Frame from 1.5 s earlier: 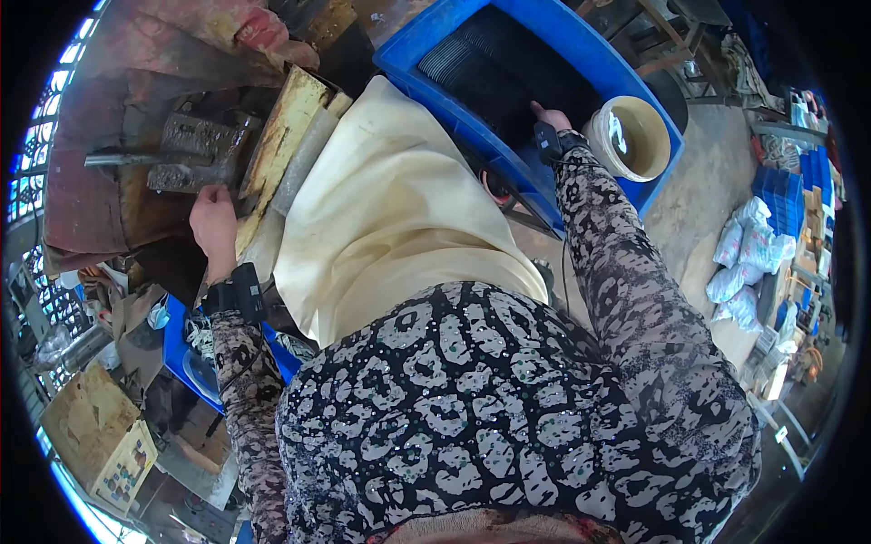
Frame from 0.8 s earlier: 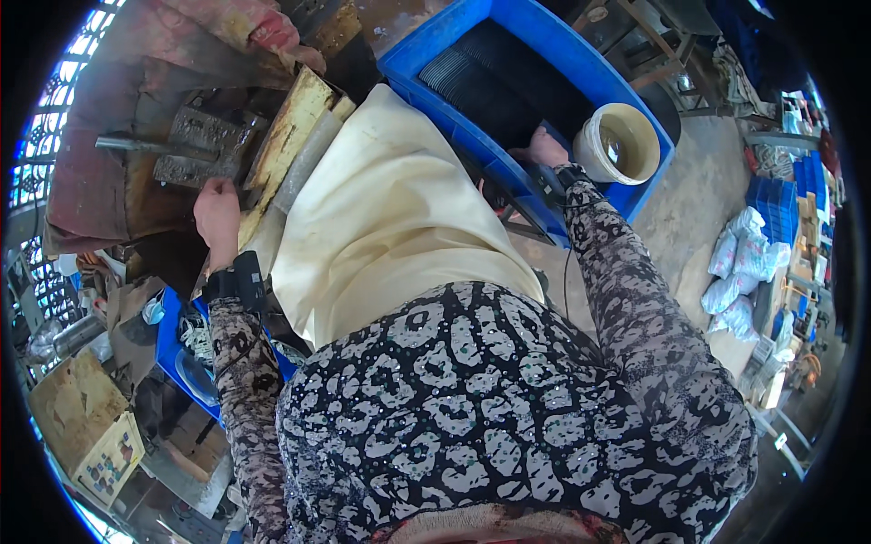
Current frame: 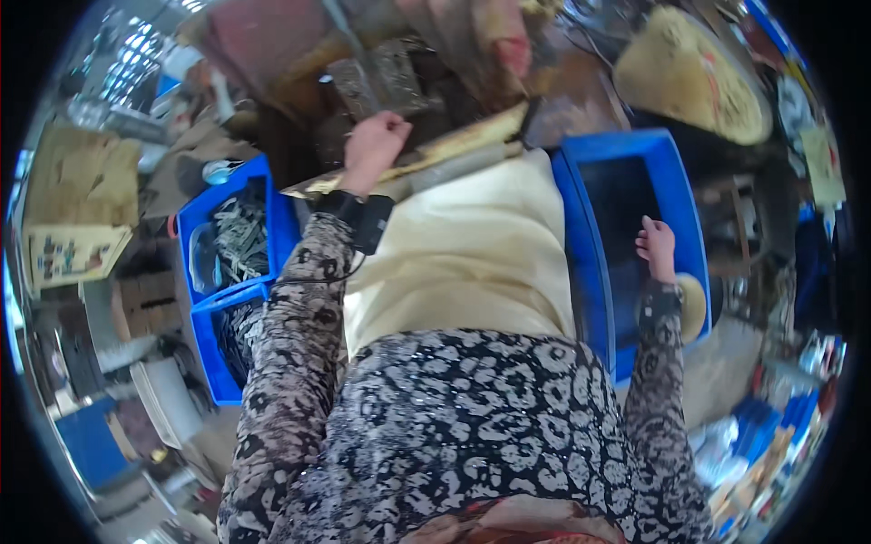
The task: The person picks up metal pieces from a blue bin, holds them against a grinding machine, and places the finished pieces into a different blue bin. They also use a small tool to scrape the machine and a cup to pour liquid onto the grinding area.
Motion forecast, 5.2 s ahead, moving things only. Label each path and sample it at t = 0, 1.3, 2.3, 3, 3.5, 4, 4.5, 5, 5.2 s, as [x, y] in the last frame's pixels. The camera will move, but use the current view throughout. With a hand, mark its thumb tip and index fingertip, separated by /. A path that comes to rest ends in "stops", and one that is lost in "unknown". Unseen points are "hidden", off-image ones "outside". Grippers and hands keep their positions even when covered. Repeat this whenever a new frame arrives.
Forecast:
metal clamp fixture with lever handle: [373, 76] [380, 76] [380, 83] [375, 84] [368, 84] [345, 113] [357, 143] stops
left hand: [404, 125]/[396, 123] [362, 135]/[359, 138] [358, 138]/[355, 139] [353, 139]/[351, 140] [347, 139]/[345, 140] [334, 132]/[311, 102] [352, 129]/[355, 127] [392, 135]/[392, 135] [381, 152]/[384, 149]
right hand: [645, 217]/[641, 222] outside outside outside outside [376, 120]/[386, 116] [415, 199]/[411, 183] [404, 91]/[406, 108] [411, 84]/[407, 89]

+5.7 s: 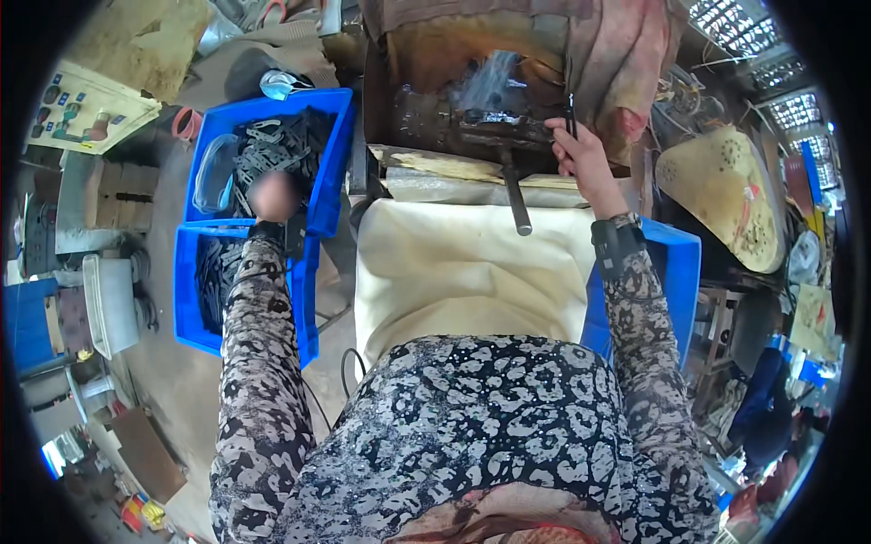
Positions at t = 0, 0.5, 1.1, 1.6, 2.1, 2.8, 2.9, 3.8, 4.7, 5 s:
metal clamp fixture with lever handle: [504, 143] [504, 143] [504, 143] [504, 143] [504, 143] [504, 143] [504, 143] [507, 92] [487, 87] [487, 87]
flat dark metal blade: [570, 117] [592, 120] [577, 125] [562, 125] [560, 123] [577, 132] [577, 130] [568, 119] [561, 122] hidden
flat dark metal blade: hidden hidden [454, 85] [464, 119] [465, 118] [485, 117] [488, 117] hidden hidden hidden
left hand: [283, 181]/[283, 179] [281, 186]/[282, 181] [428, 98]/[445, 84] [429, 117]/[451, 111] [424, 122]/[444, 111] [455, 135]/[461, 114] [458, 134]/[468, 113] [518, 21]/[512, 0] [445, 36]/[430, 15] [276, 146]/[278, 141]
right hand: [557, 131]/[547, 124] [586, 126]/[587, 126] [578, 137]/[584, 143] [563, 136]/[567, 141] [560, 133]/[564, 137] [581, 140]/[584, 144] [581, 138]/[586, 142] [572, 133]/[573, 139] [565, 136]/[567, 140] [572, 132]/[577, 134]

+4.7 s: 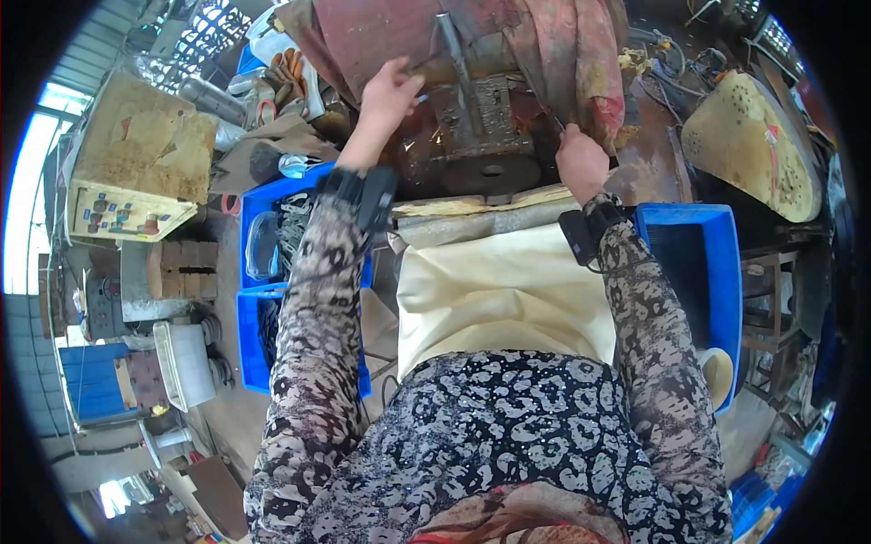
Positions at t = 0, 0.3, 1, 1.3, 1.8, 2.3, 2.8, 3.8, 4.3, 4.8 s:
flat dark metal blade: hidden hidden [310, 325] [310, 325] [308, 325] [313, 185] [440, 137] [445, 144] stops
left hand: [421, 80]/[404, 63] [310, 210]/[311, 205] [312, 337]/[306, 331] [335, 333]/[333, 324] [322, 333]/[319, 331] [316, 208]/[323, 199] [436, 155]/[434, 146] [433, 161]/[435, 156] stops
right hand: [565, 136]/[570, 140] [575, 130]/[581, 130] [586, 113]/[593, 114] [586, 114]/[591, 112] [582, 116]/[588, 115] [583, 130]/[588, 129] [573, 128]/[578, 131] stops

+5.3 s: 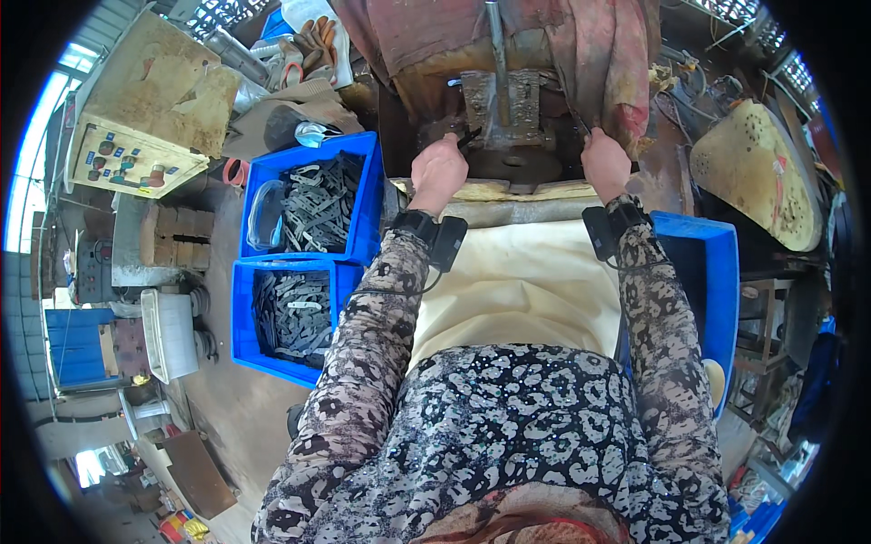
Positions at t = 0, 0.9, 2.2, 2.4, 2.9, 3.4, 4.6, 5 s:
flat dark metal blade: [582, 125] [580, 131] outside stops
right hand: [588, 139]/[594, 142] [587, 141]/[594, 144] outside stops

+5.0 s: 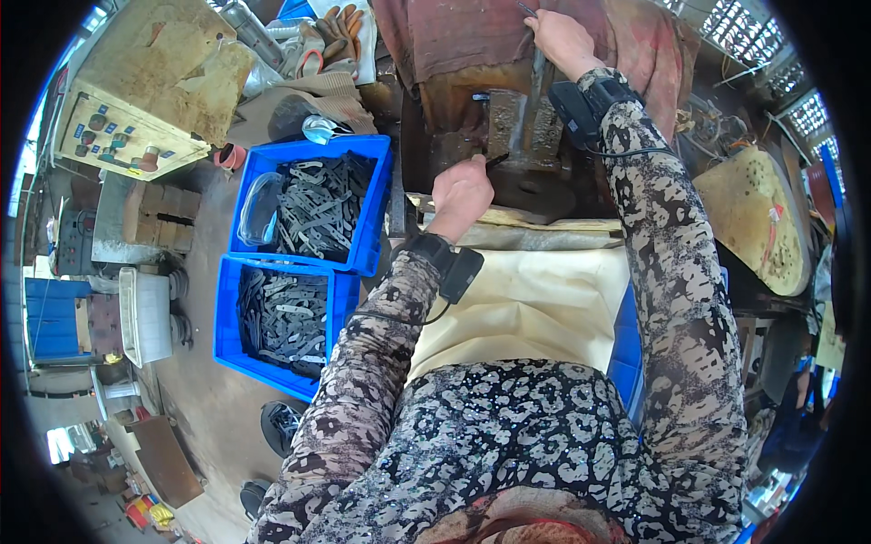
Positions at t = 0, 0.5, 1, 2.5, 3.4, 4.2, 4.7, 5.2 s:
metal clamp fixture with lever handle: [527, 126] [527, 127] [526, 127] [543, 187] [537, 186] [537, 186] [537, 186] [542, 181]
flat dark metal blade: [525, 11] [526, 10] [525, 9] [525, 275] [573, 171] [594, 179] [576, 218] [534, 268]
flat dark metal blade: hidden hidden hidden [516, 160] [519, 137] [598, 179] [578, 219] [533, 271]
flat dark metal blade: [495, 160] [495, 161] [494, 161] hidden hidden [513, 130] [511, 152] [516, 152]
left hand: [477, 174]/[479, 171] [477, 175]/[479, 172] [476, 176]/[478, 172] [469, 157]/[474, 153] [522, 166]/[516, 165] [479, 139]/[498, 129] [482, 153]/[501, 148] [489, 154]/[504, 151]
right hand: [527, 19]/[540, 23] [528, 20]/[540, 24] [527, 21]/[538, 24] [536, 275]/[530, 256] [564, 162]/[558, 157] [588, 196]/[578, 190] [569, 235]/[562, 229] [528, 284]/[531, 256]

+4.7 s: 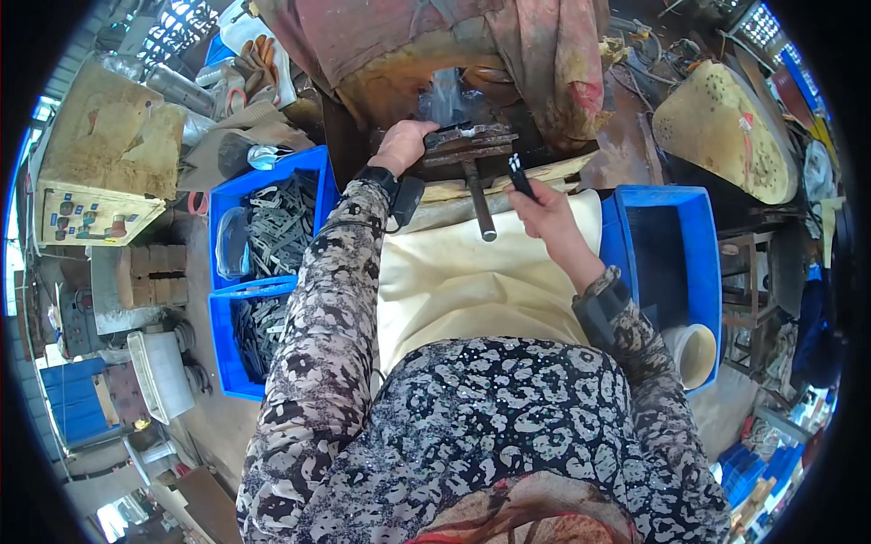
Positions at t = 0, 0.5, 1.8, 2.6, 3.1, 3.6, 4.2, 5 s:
metal clamp fixture with lever handle: [467, 151] [468, 151] [448, 99] [463, 88] stops
flat dark metal blade: [519, 177] [487, 237] outside outside [553, 102] [547, 105] [547, 105] [552, 114]
flat dark metal blade: [524, 177] [489, 240] outside outside [557, 98] [552, 101] [554, 101] [560, 110]
left hand: [420, 137]/[438, 127] [426, 137]/[441, 130] [292, 308]/[289, 299] [286, 324]/[286, 315] [317, 328]/[309, 310] [285, 295]/[283, 283] [301, 233]/[300, 227] [294, 199]/[287, 200]
right hand: [515, 195]/[508, 192] [485, 254]/[482, 226] outside outside [563, 108]/[561, 100] [558, 112]/[555, 104] [559, 118]/[560, 111] [564, 125]/[565, 117]

